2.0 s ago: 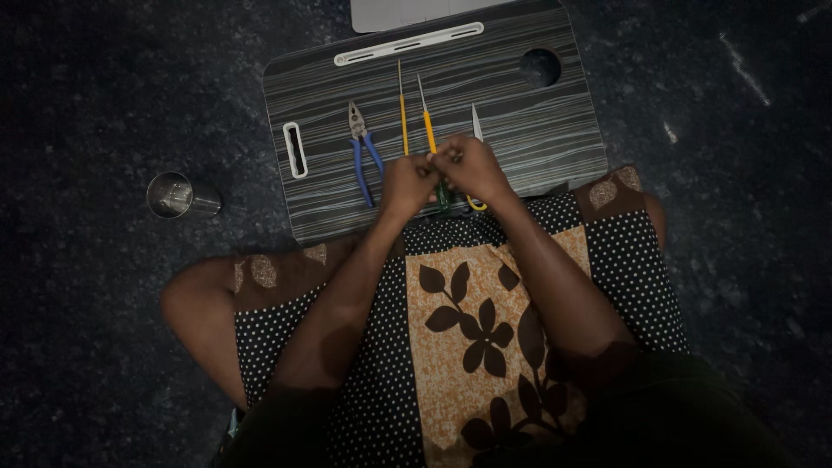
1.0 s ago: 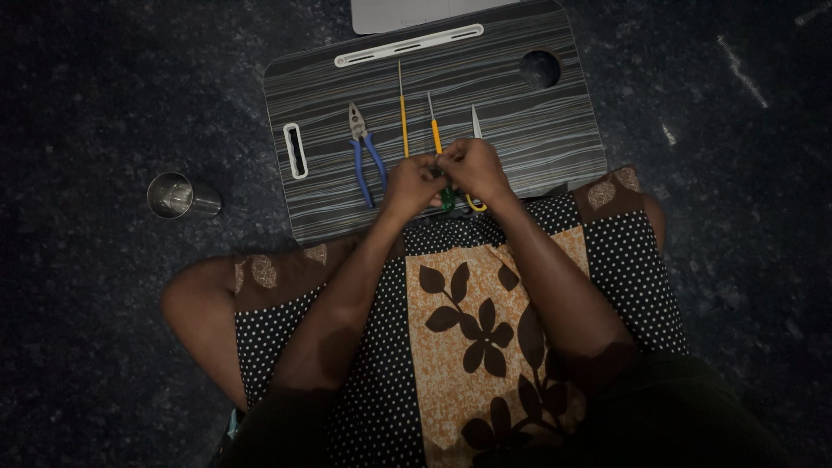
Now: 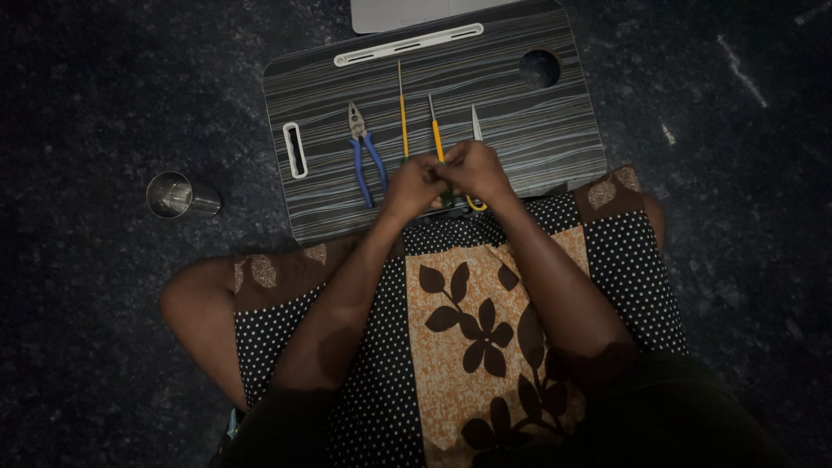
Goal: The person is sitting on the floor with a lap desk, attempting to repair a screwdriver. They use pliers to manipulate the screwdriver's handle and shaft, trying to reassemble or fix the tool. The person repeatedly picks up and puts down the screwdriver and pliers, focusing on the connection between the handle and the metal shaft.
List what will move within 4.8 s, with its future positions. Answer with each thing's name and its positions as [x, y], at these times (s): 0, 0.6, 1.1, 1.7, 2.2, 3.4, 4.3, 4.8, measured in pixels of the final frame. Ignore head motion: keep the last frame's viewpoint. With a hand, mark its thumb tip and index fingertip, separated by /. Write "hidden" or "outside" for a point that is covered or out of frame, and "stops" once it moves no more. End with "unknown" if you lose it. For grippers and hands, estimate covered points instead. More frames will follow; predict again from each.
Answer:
thin yellow screwdriver with green handle: [404, 131] [404, 131] [404, 131] [421, 108] [423, 122] [406, 135] [408, 145] [407, 148]
left hand: [446, 182]/[443, 172] [407, 173]/[397, 169] [416, 187]/[407, 184] [435, 165]/[429, 168] [394, 163]/[378, 149] [393, 172]/[362, 146] [388, 176]/[353, 143] [391, 175]/[351, 144]
right hand: [435, 168]/[447, 164] [441, 172]/[451, 165] [441, 172]/[451, 163] [424, 154]/[434, 149] [426, 165]/[437, 163] [417, 182]/[426, 180] [417, 192]/[425, 185] [413, 195]/[422, 195]

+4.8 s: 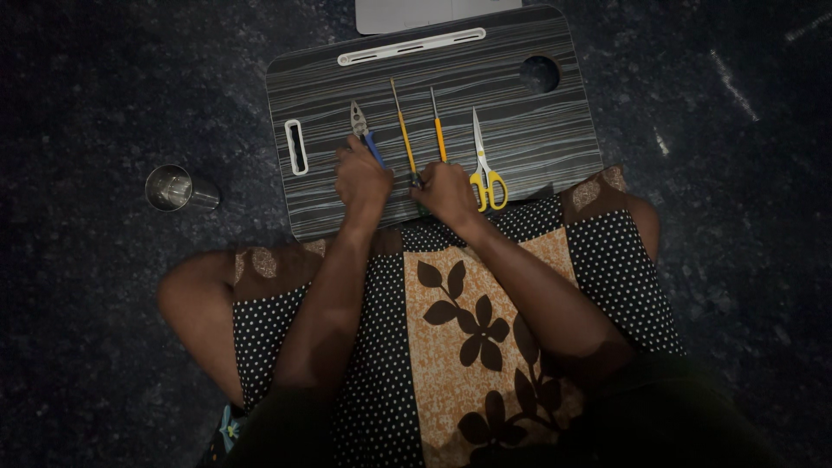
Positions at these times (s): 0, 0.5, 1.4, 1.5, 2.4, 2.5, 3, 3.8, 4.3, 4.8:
blue-handled pliers: [361, 133] [362, 133] [406, 128] [406, 115] [422, 87] [424, 87] [427, 93] [432, 101] stops
thin yellow screwdriver with green handle: [408, 147] [409, 146] [405, 115] stops
left hand: [392, 174]/[353, 143] [388, 174]/[352, 141] [409, 145]/[381, 134] [413, 141]/[382, 126] [401, 113]/[412, 133] [402, 110]/[410, 136] [405, 113]/[406, 138] [417, 120]/[430, 142] stops
right hand: [413, 194]/[422, 194] [412, 196]/[422, 191] [415, 150]/[410, 162] [417, 144]/[409, 151] [455, 116]/[437, 137] [450, 117]/[438, 142] [444, 120]/[452, 150] [429, 134]/[425, 160] stops

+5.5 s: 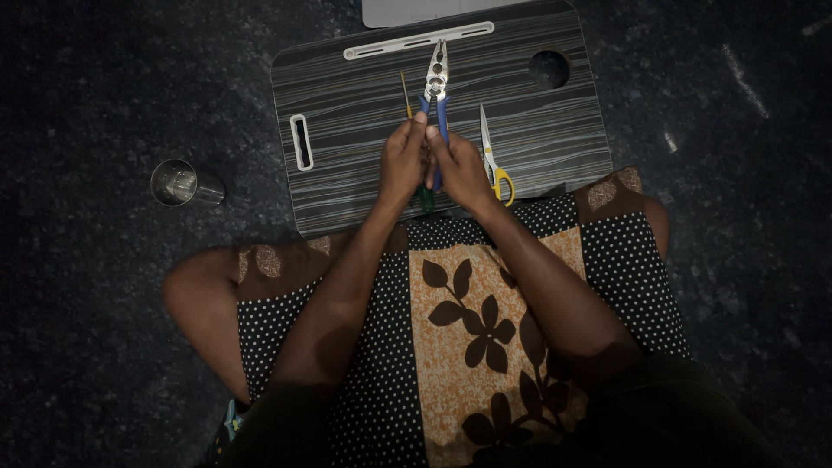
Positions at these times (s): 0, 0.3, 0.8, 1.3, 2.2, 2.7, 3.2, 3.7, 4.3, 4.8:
left hand: [421, 115]/[433, 139] [417, 117]/[433, 137] [413, 116]/[430, 137] [406, 110]/[416, 139] [406, 111]/[416, 139] [406, 110]/[416, 141] [407, 113]/[422, 136] stops
right hand: [433, 131]/[430, 161] [433, 129]/[427, 156] [432, 129]/[426, 145] [447, 117]/[441, 135] [432, 127]/[434, 141] [435, 129]/[443, 136] [428, 141]/[434, 142] stops

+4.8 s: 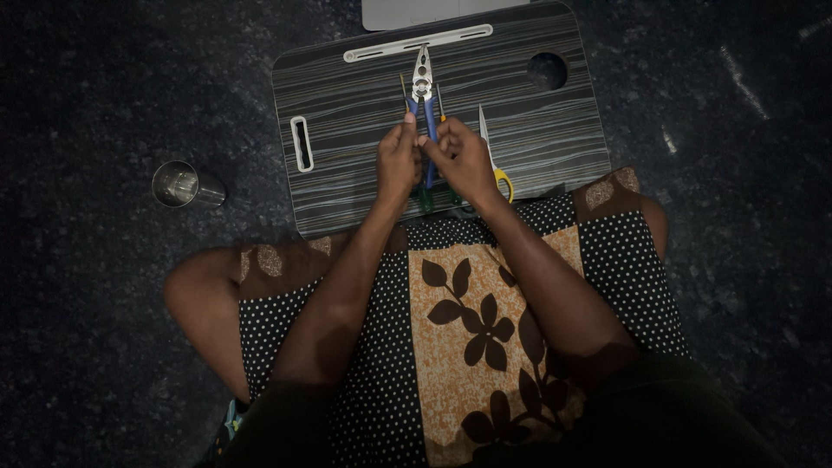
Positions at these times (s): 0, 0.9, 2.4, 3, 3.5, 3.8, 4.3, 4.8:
blue-handled pliers: [422, 100] [423, 102] [398, 130] [398, 129] [398, 130] [399, 131] [399, 131] [372, 140]
left hand: [407, 116]/[425, 140] [414, 118]/[423, 142] [411, 136]/[404, 146] [413, 136]/[401, 149] [413, 136]/[398, 147] [413, 137]/[399, 148] [412, 136]/[395, 146] [389, 148]/[371, 163]
right hand: [421, 142]/[432, 144] [423, 143]/[433, 145] [414, 167]/[420, 159] [416, 169]/[421, 161] [417, 170]/[423, 161] [417, 171]/[421, 160] [415, 170]/[418, 160] [421, 153]/[424, 155]

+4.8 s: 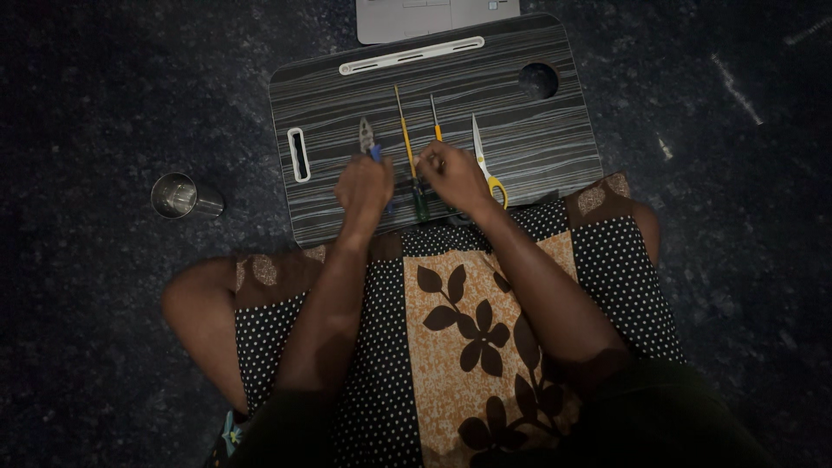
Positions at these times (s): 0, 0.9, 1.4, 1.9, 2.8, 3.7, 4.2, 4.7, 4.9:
left hand: [387, 157]/[369, 172] [389, 164]/[366, 173] [388, 168]/[363, 179] [386, 169]/[371, 187] [398, 172]/[365, 173] stops

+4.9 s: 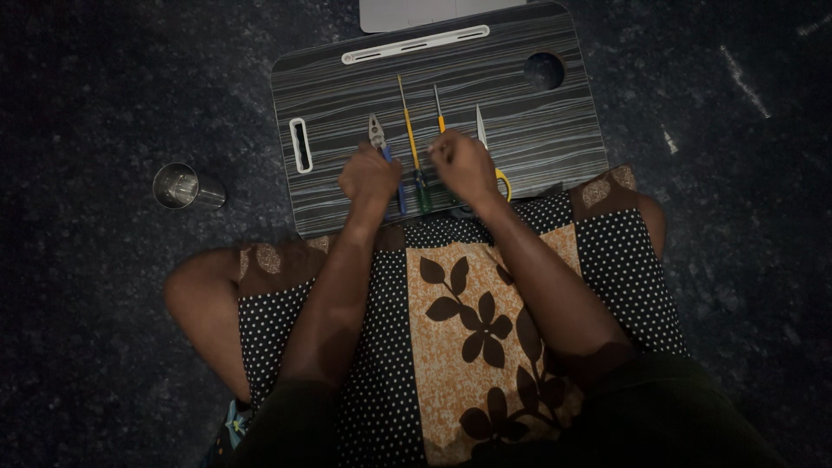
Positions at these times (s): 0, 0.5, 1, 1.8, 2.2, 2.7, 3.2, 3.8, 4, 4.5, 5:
blue-handled pliers: [381, 146] [380, 145] [398, 194] stops
thick orange-yellow screwdriver with green handle: [442, 125] [442, 125] [442, 125] [413, 116] [408, 114] [403, 115] [404, 113] [397, 104] [398, 97] [421, 97] [462, 102]
left hand: [400, 161]/[368, 161] [397, 160]/[360, 148] [396, 154]/[359, 136] [408, 118]/[415, 116] [411, 118]/[416, 115] [410, 117]/[410, 114] [415, 121]/[407, 107] [412, 121]/[409, 115] [419, 129]/[420, 121] [428, 131]/[422, 114] [448, 148]/[448, 131]
right hand: [431, 152]/[434, 152] [469, 153]/[490, 131] [459, 146]/[474, 129] [426, 147]/[423, 138] [424, 137]/[412, 139] [414, 144]/[412, 139] [418, 142]/[418, 136] [411, 154]/[407, 152] [415, 151]/[407, 146] [443, 121]/[441, 125] [451, 113]/[448, 121]

